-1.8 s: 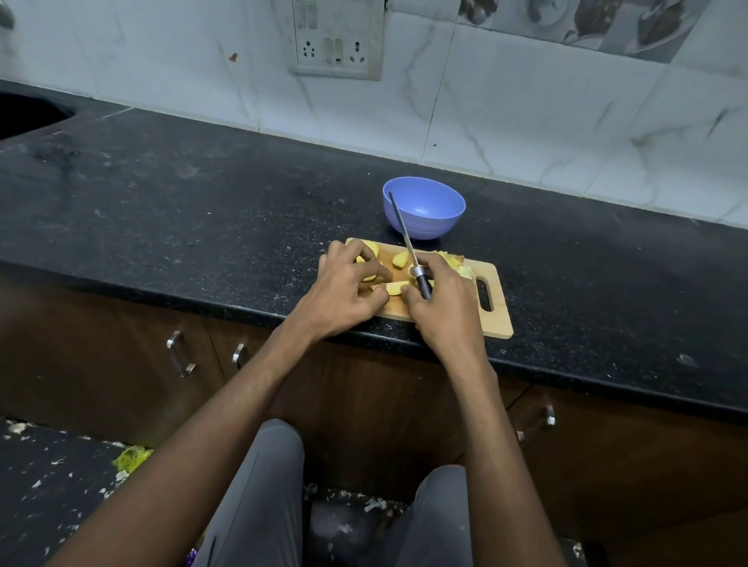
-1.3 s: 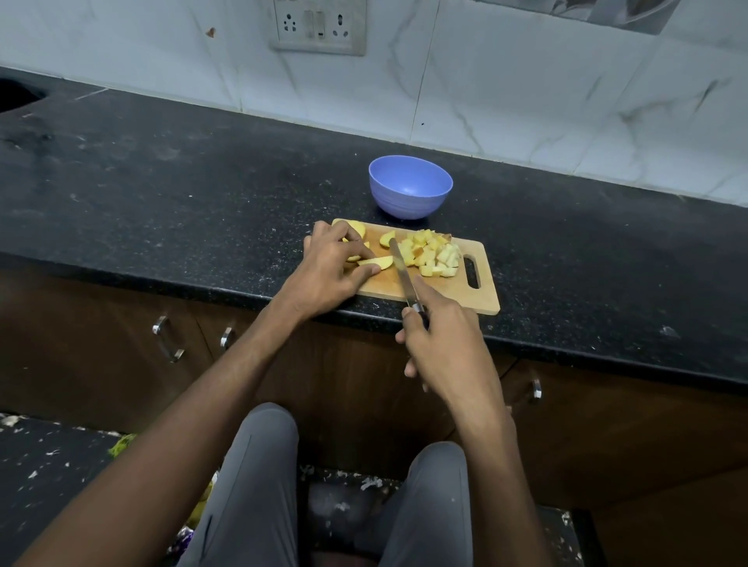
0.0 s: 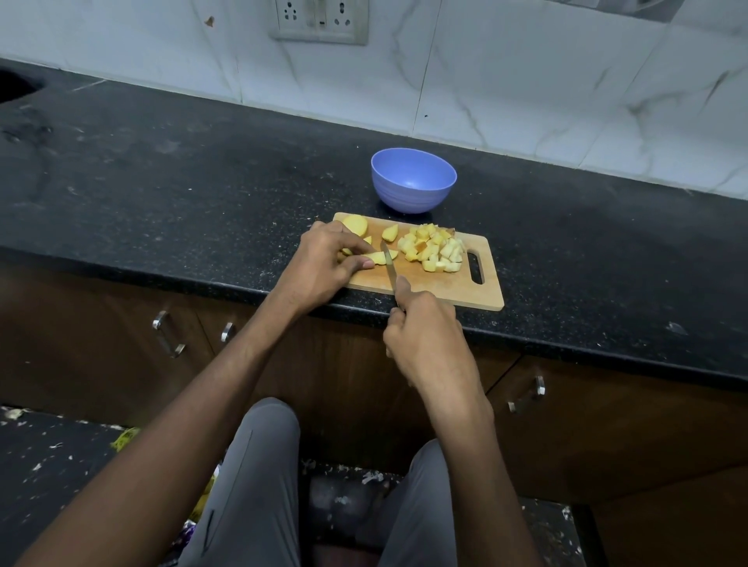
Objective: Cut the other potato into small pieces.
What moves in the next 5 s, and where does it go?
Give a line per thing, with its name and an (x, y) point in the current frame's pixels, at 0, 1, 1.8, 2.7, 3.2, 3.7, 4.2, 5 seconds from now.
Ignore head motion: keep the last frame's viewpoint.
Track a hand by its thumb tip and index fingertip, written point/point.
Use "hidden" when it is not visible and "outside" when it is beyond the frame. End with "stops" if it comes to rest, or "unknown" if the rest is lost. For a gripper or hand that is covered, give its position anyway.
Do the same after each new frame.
knife with black handle: (394, 284) (386, 287) (477, 233) stops
peeled potato wedge: (389, 233) (389, 233) (389, 233) (389, 233) (389, 233) (389, 233) (390, 232) (386, 258)
left hand: (371, 260)/(373, 249) (371, 258)/(373, 246) (402, 248)/(400, 240) (410, 258)/(402, 237) (433, 261)/(430, 232) (414, 265)/(411, 237) (387, 230)/(387, 214) (379, 264)/(384, 254)
right hand: (394, 307)/(399, 267) (387, 315)/(392, 273) (473, 240)/(490, 210) (464, 242)/(460, 228) (464, 244)/(458, 230) (463, 244)/(454, 240) (441, 250)/(454, 234) (461, 237)/(453, 240)

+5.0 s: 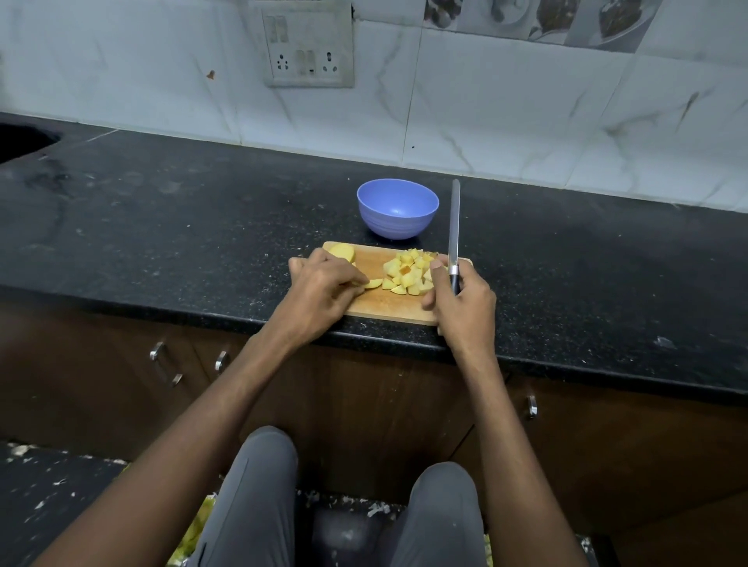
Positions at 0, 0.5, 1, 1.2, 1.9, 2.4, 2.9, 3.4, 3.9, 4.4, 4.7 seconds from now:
knife with black handle: (453, 257) (405, 298) (383, 307) (377, 312) (375, 302) (365, 308) (360, 297) (461, 245) (457, 255) stops
left hand: (363, 289)/(367, 280) (362, 285)/(363, 276) (363, 285)/(364, 276) (363, 285)/(363, 276) (353, 288)/(354, 259) (354, 286)/(354, 259) (353, 287)/(355, 262) (368, 288)/(370, 269) (373, 285)/(373, 276) (383, 287)/(375, 276) (378, 283)/(371, 276)
right hand: (439, 261)/(433, 264) (404, 308)/(395, 304) (380, 330)/(389, 289) (381, 337)/(390, 295) (372, 317)/(380, 285) (366, 337)/(378, 293) (356, 327)/(367, 287) (457, 249)/(471, 218) (452, 259)/(455, 238) stops

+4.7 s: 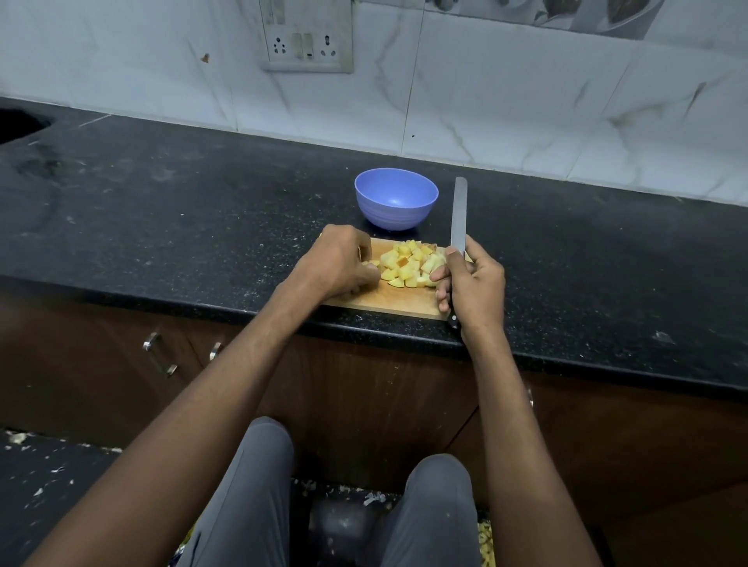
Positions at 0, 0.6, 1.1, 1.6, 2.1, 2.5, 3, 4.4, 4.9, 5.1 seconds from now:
knife with black handle: (458, 248) (460, 248) (459, 248) (455, 249) (452, 248) (451, 248) (446, 248) (366, 291) (378, 290) (366, 296)
peeled potato strip: hidden hidden hidden (339, 256) (351, 267) (350, 267) (358, 270) stops
left hand: (375, 275)/(367, 267) (399, 249)/(402, 238) (416, 264)/(407, 232) (349, 246)/(350, 241) (359, 276)/(351, 259) (353, 272)/(343, 266) (344, 275)/(344, 270) (341, 269)/(345, 261) (348, 270)/(347, 255) (348, 269)/(349, 260)
right hand: (453, 247)/(453, 228) (454, 247)/(447, 239) (453, 249)/(444, 243) (449, 249)/(441, 241) (443, 250)/(435, 246) (445, 248)/(434, 248) (446, 255)/(433, 247) (366, 314)/(368, 291) (374, 299)/(372, 281) (363, 306)/(362, 283)

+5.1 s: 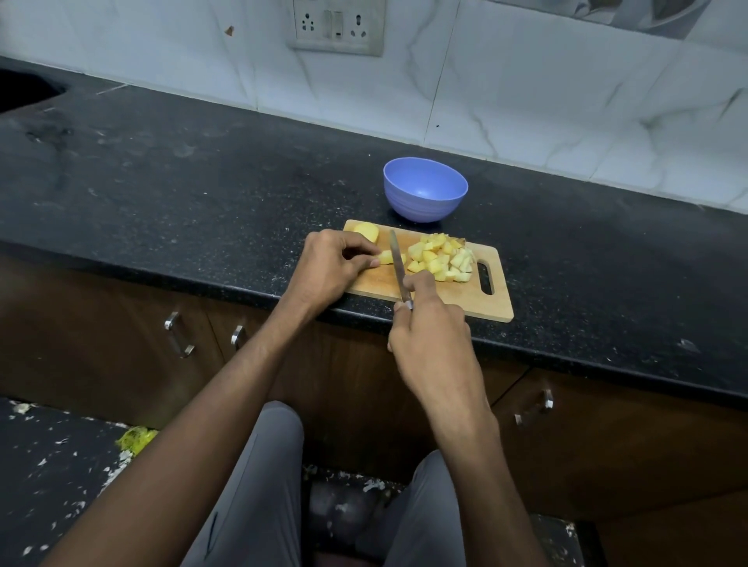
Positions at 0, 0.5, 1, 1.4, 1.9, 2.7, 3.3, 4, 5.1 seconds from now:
knife with black handle: (403, 288) (399, 284) (407, 284) (388, 282) (386, 293) (497, 236) (492, 239) stops
left hand: (377, 259)/(379, 250) (373, 258)/(376, 248) (374, 261)/(371, 241) (372, 259)/(370, 238) (374, 260)/(371, 241) (397, 259)/(392, 251) (419, 252)/(417, 226) (396, 237)/(408, 224) (366, 234)/(354, 215)
right hand: (400, 298)/(399, 274) (396, 307)/(398, 283) (402, 295)/(404, 272) (388, 304)/(389, 284) (382, 317)/(387, 290) (493, 238)/(504, 221) (488, 238)/(494, 228) (485, 237)/(489, 228) (484, 238)/(487, 228)

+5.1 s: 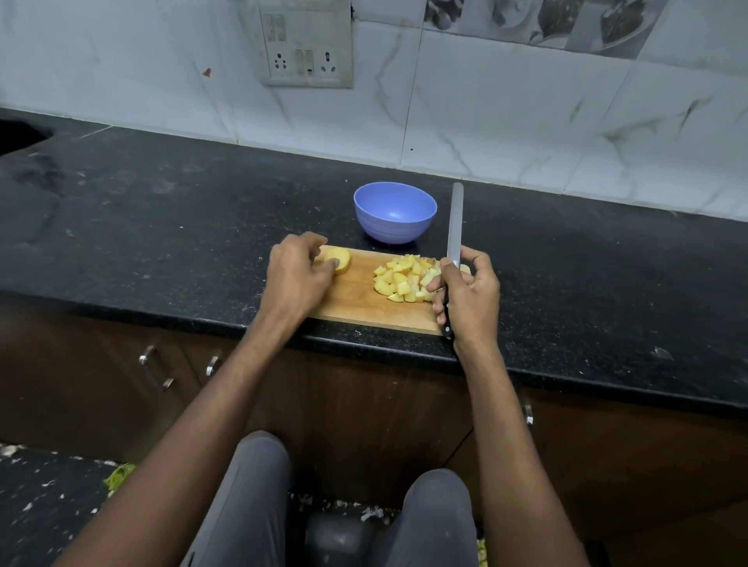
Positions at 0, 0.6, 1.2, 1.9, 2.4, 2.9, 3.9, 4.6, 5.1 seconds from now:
knife with black handle: (453, 257) (452, 257) (371, 288) (354, 284) (351, 278) (350, 280) (349, 284) (348, 288) (343, 284)
round peeled potato chunk: (335, 257) (349, 269) (349, 269) (346, 270) (345, 271) (345, 272) (338, 271) (341, 274) (333, 270)
left hand: (335, 260)/(323, 242) (359, 286)/(349, 240) (353, 288)/(346, 238) (351, 285)/(350, 260) (349, 284)/(351, 261) (347, 286)/(349, 262) (331, 277)/(334, 247) (326, 280)/(357, 266) (322, 273)/(331, 241)
right hand: (448, 258)/(451, 248) (445, 259)/(450, 248) (368, 297)/(374, 259) (353, 313)/(359, 280) (350, 307)/(359, 271) (345, 309)/(360, 267) (347, 302)/(350, 279) (347, 309)/(352, 284) (343, 303)/(345, 283)

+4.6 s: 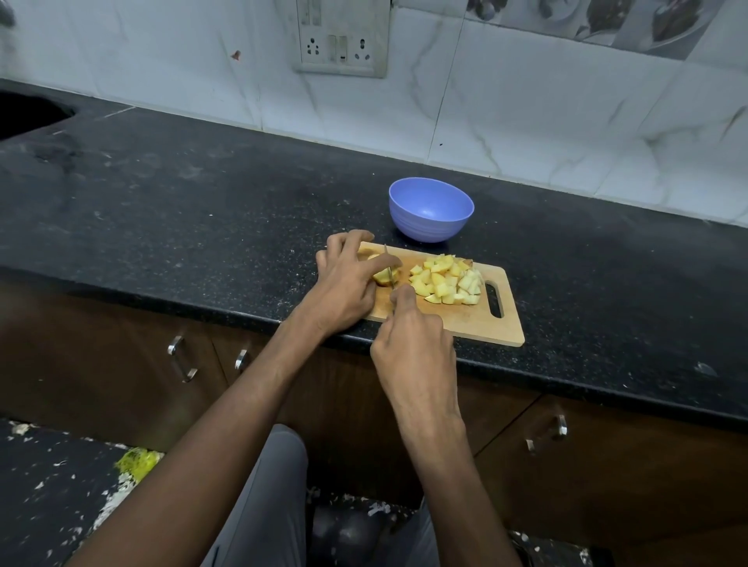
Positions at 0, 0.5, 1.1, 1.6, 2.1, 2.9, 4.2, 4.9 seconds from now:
knife with black handle: (393, 288) (389, 284) (380, 279) (379, 276) (380, 279) (411, 286) (421, 249) (425, 256)
round peeled potato chunk: (385, 272) (379, 269) (383, 269) (385, 270) (384, 272) (382, 275) (370, 268) (382, 262)
left hand: (364, 278)/(394, 264) (360, 270)/(368, 236) (371, 267)/(380, 259) (370, 268)/(377, 260) (369, 266)/(372, 257) (363, 265)/(368, 260) (378, 272)/(381, 254) (387, 279)/(392, 267)
right hand: (392, 310)/(396, 284) (389, 304)/(390, 282) (382, 310)/(384, 280) (371, 312)/(383, 274) (373, 314)/(386, 276) (399, 298)/(406, 288) (413, 275)/(423, 258) (417, 268)/(421, 269)

